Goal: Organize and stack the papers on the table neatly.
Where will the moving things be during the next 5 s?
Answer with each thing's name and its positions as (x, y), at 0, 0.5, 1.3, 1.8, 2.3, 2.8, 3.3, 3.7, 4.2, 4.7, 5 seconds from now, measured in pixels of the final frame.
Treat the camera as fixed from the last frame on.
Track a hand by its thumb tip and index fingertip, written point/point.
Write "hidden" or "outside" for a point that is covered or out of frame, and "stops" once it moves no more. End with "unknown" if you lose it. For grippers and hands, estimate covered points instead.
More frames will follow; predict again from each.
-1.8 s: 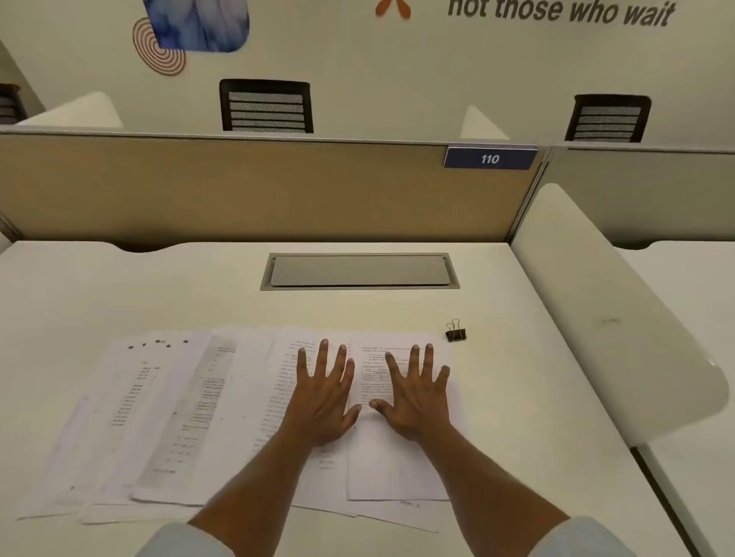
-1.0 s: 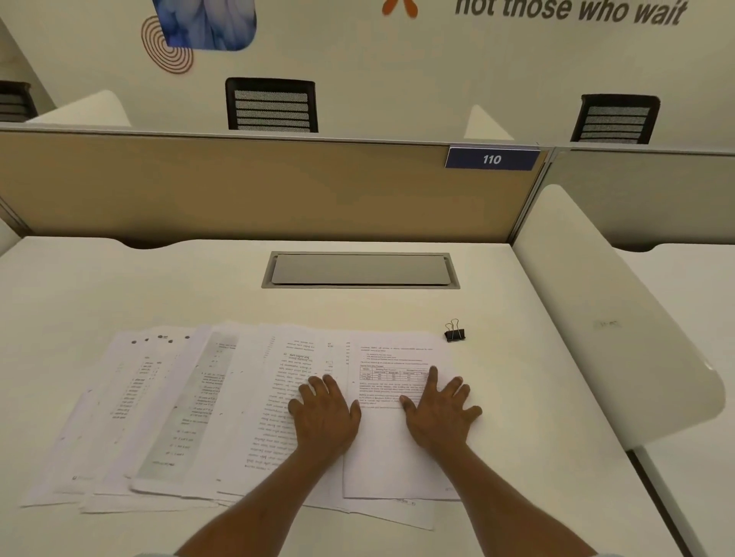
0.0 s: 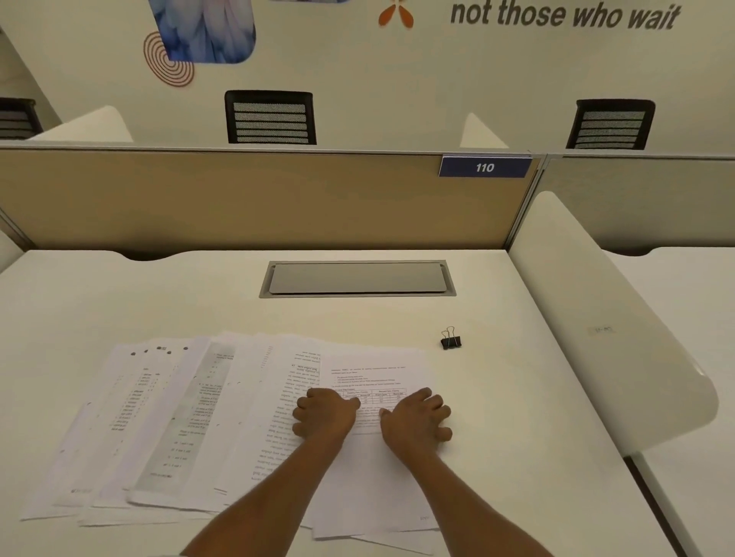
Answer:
stack of white printed papers: (367, 432) (357, 426) (351, 416) (329, 416) (323, 416) (331, 412) (333, 381) (334, 308) (341, 320) (342, 325) (342, 327)
left hand: (359, 399)/(315, 402) (334, 395)/(317, 389) (326, 382)/(336, 377) (289, 383)/(288, 378) (298, 391)/(286, 377) (304, 393)/(305, 374) (307, 364)/(310, 339) (306, 310)/(302, 287) (315, 328)/(314, 311) (317, 334)/(315, 315) (316, 336)/(314, 318)
right hand: (384, 409)/(426, 402) (388, 405)/(418, 406) (399, 406)/(402, 404) (372, 406)/(382, 398) (364, 410)/(379, 397) (360, 394)/(378, 397) (370, 358)/(378, 346) (374, 314)/(391, 299) (372, 331)/(377, 319) stops

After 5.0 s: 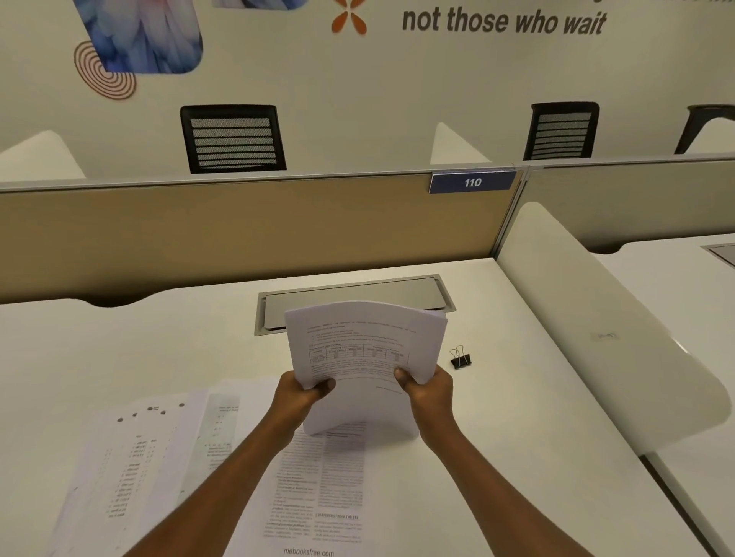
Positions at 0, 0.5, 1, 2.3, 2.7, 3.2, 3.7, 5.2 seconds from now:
stack of white printed papers: (365, 370) (362, 368) (344, 412) (310, 466) (290, 469) (285, 471) (264, 465) (254, 463)
left hand: (336, 380)/(331, 362) (334, 376)/(326, 364) (317, 402)/(309, 390) (281, 446)/(258, 435) (255, 457)/(240, 453) (252, 448)/(230, 438) (220, 445)/(212, 441) (234, 441)/(221, 424)
right hand: (393, 372)/(401, 357) (389, 374)/(399, 360) (372, 394)/(378, 382) (337, 442)/(360, 428) (320, 452)/(343, 423) (312, 441)/(339, 420) (309, 447)/(330, 420) (291, 449)/(310, 430)

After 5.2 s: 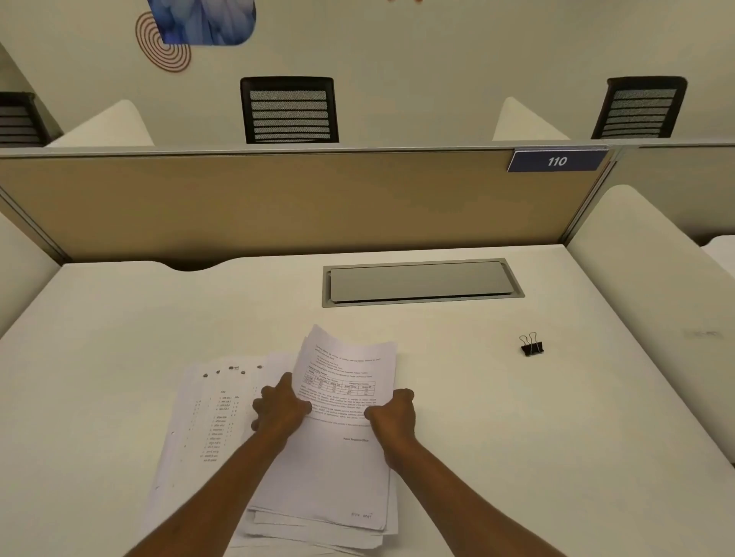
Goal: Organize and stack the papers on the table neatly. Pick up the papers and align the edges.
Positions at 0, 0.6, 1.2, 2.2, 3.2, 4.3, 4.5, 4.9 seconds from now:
stack of white printed papers: (333, 427) (329, 429) (367, 406) (448, 387) (460, 396) (452, 394) (454, 392) (448, 390)
left hand: (313, 405)/(299, 388) (303, 419)/(302, 394) (331, 398)/(330, 357) (435, 393)/(416, 361) (430, 331)/(411, 326) (434, 380)/(416, 358) (429, 379)/(414, 355) (424, 383)/(410, 362)
right hand: (369, 418)/(385, 401) (373, 413)/(380, 400) (411, 388)/(414, 366) (482, 411)/(477, 384) (486, 412)/(481, 389) (485, 410)/(483, 387) (487, 406)/(485, 386) (482, 404)/(481, 385)

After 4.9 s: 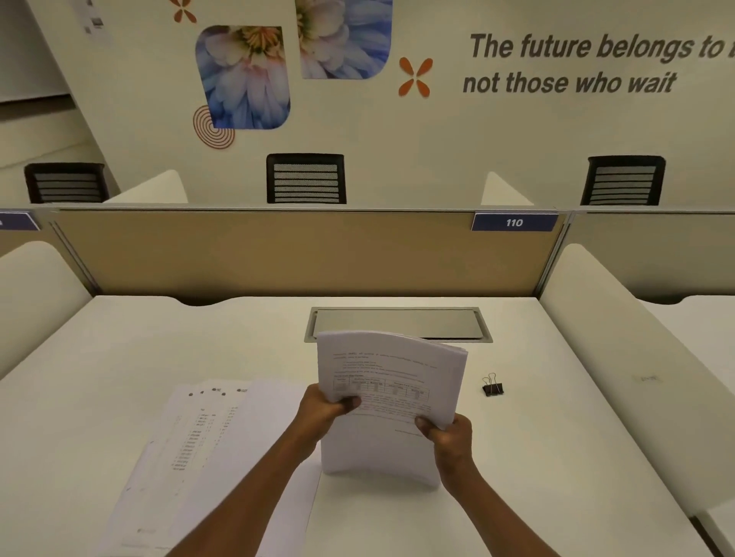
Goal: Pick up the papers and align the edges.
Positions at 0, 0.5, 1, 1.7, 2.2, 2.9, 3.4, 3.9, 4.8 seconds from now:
stack of white printed papers: (386, 408) (364, 401) (281, 434) (262, 463) (249, 458) (237, 459) (225, 457) (218, 456) (199, 452)
left hand: (364, 399)/(357, 381) (340, 386)/(336, 372) (267, 407)/(258, 393) (229, 422)/(233, 412) (212, 422)/(221, 410) (205, 431)/(202, 422) (200, 434)/(187, 417) (192, 438)/(184, 434) (180, 435)/(184, 423)
right hand: (415, 422)/(417, 405) (397, 401)/(397, 391) (311, 430)/(317, 421) (304, 451)/(310, 450) (282, 444)/(289, 436) (268, 444)/(290, 424) (263, 439)/(284, 414) (252, 446)/(273, 427) (229, 440)/(250, 420)

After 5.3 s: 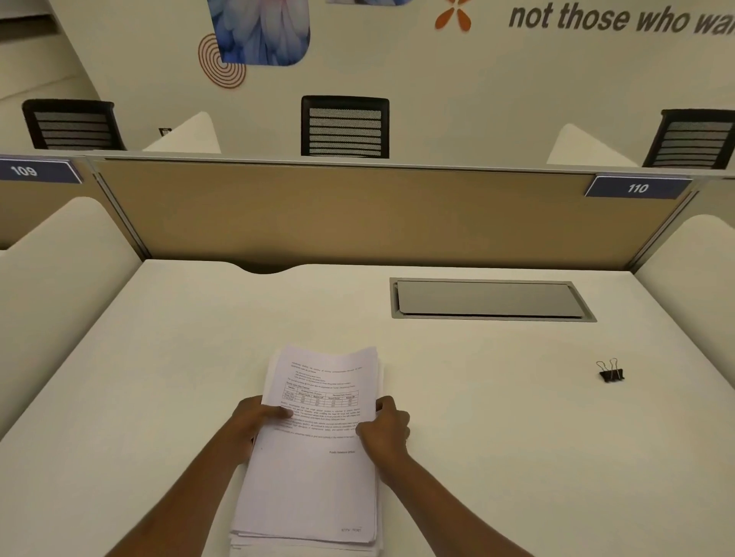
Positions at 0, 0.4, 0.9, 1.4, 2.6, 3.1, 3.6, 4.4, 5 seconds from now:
stack of white printed papers: (316, 443) (321, 438) (359, 412) (484, 365) (541, 390) (552, 385) (550, 386) (541, 382) (536, 379)
left hand: (295, 423)/(295, 408) (302, 424)/(306, 394) (329, 407)/(334, 375) (453, 369)/(454, 341) (525, 384)/(502, 360) (529, 289)/(484, 300) (493, 291)/(487, 301) (524, 364)/(500, 341) (517, 374)/(504, 350)
right hand: (364, 430)/(367, 414) (357, 424)/(385, 386) (397, 408)/(393, 386) (518, 382)/(525, 365) (567, 402)/(580, 379) (566, 402)/(574, 376) (567, 402)/(579, 378) (572, 402)/(573, 378) (564, 398)/(574, 376)

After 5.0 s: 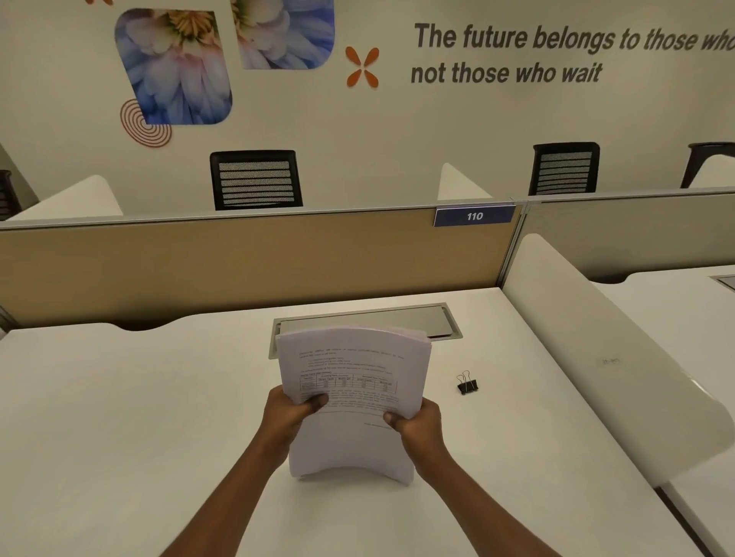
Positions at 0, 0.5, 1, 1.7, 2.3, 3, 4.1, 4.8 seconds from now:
stack of white printed papers: (353, 402) (355, 406) (356, 409) (363, 411) (365, 415) (329, 433) (346, 400) (365, 400)
left hand: (334, 400)/(324, 379) (334, 411)/(326, 392) (333, 416)/(326, 394) (338, 395)/(334, 380) (338, 395)/(336, 374) (289, 385)/(301, 367) (313, 373)/(317, 346) (342, 369)/(340, 353)
right hand: (382, 417)/(386, 395) (383, 421)/(388, 400) (387, 428)/(390, 406) (393, 431)/(393, 408) (401, 422)/(399, 404) (367, 449)/(368, 425) (384, 420)/(384, 400) (392, 426)/(396, 403)

